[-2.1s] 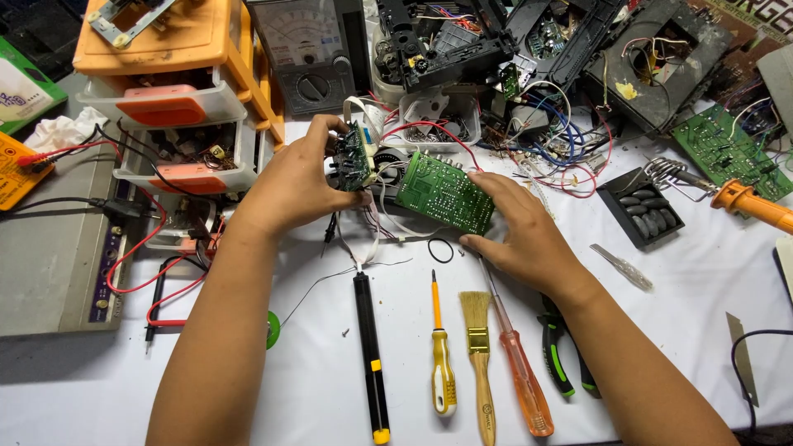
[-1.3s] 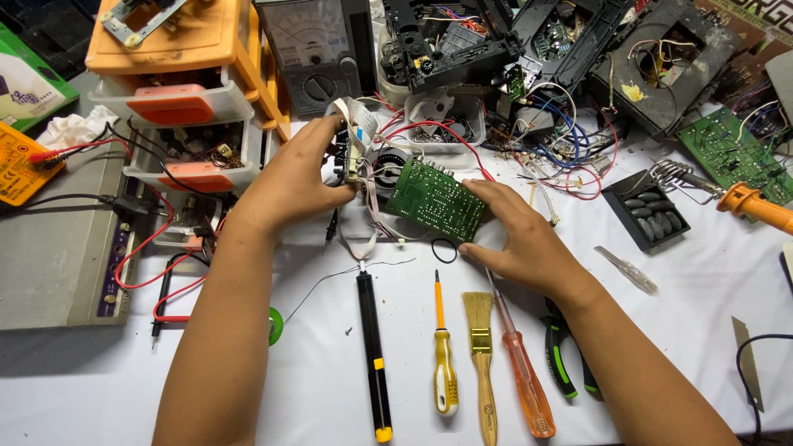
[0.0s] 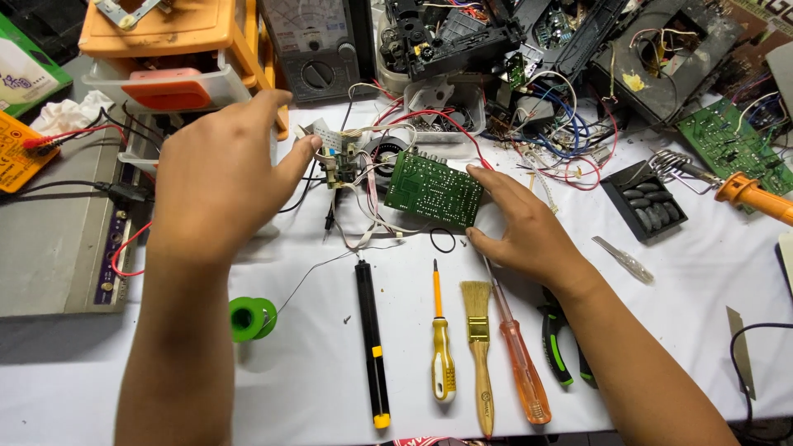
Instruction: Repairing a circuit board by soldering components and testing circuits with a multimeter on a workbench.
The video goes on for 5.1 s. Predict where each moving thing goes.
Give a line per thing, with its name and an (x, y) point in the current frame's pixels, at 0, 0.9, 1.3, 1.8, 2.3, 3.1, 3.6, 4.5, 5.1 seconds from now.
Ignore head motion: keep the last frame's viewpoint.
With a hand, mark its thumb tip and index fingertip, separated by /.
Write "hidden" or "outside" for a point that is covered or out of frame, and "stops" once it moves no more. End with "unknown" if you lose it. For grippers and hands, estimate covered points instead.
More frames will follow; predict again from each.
orange soldering iron: (751, 195) (751, 195) (784, 207) outside (735, 196) (577, 177) (573, 177) (581, 186) (587, 185)
thin solder wire: (332, 259) (374, 257) (371, 260) (365, 242) (387, 222) (434, 177) (438, 177) (427, 170) (431, 160)
left hand: (310, 141)/(281, 100) (330, 272)/(317, 275) (319, 272)/(312, 272) (328, 250)/(329, 253) (364, 217)/(368, 224) (409, 188)/(410, 186) (406, 190)/(407, 194) (404, 184)/(402, 187) (402, 189)/(403, 185)
right hand: (473, 231)/(470, 169) (699, 240)/(683, 256) (791, 213)/outside outside unknown

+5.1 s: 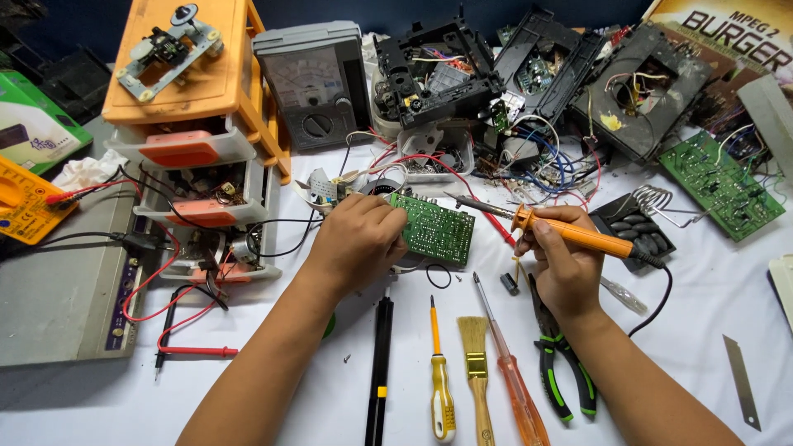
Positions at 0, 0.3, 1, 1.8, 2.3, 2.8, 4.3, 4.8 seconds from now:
orange soldering iron: (563, 230) (561, 230) (556, 232) (538, 236) (541, 234) (538, 235) stops
right hand: (540, 222)/(536, 214) (540, 223)/(536, 216) (538, 224)/(534, 216) (519, 230)/(515, 222) (524, 229)/(520, 221) (518, 229)/(515, 222) stops

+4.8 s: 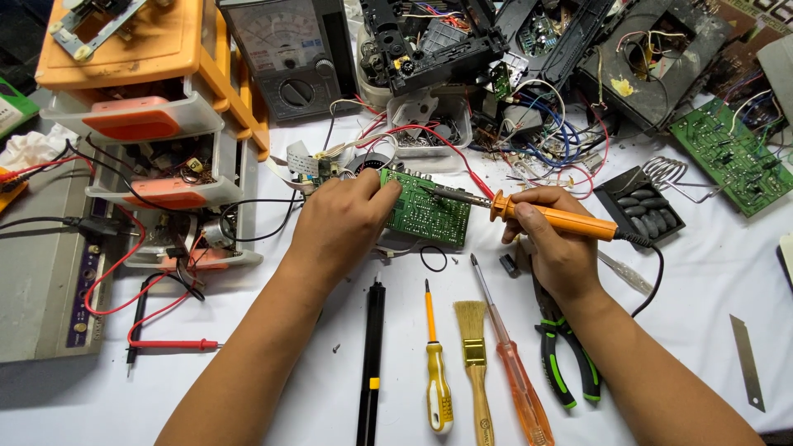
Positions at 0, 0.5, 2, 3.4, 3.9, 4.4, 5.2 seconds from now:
orange soldering iron: (540, 217) (540, 214) (540, 217) (538, 218) (536, 217) (536, 219) (560, 213)
right hand: (523, 207)/(514, 199) (521, 208)/(512, 200) (525, 205)/(514, 199) (520, 208)/(509, 204) (519, 208)/(509, 203) (518, 209)/(510, 204) (543, 200)/(531, 195)

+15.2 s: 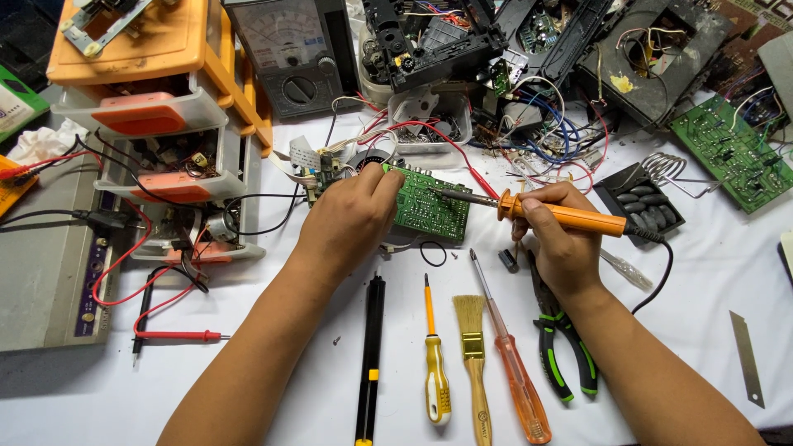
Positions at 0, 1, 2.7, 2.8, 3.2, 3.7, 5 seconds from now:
orange soldering iron: (546, 213) (542, 220) hidden outside (789, 179) (761, 203) (757, 216)
thin solder wire: (416, 182) (415, 182) (418, 183) (418, 183) (417, 183) (418, 185) (320, 284)
left hand: (384, 192)/(394, 182) (385, 193)/(393, 182) (388, 195)/(393, 189) (388, 196)/(395, 187) (388, 196)/(393, 189) (388, 197)/(396, 191) (295, 339)/(302, 304)

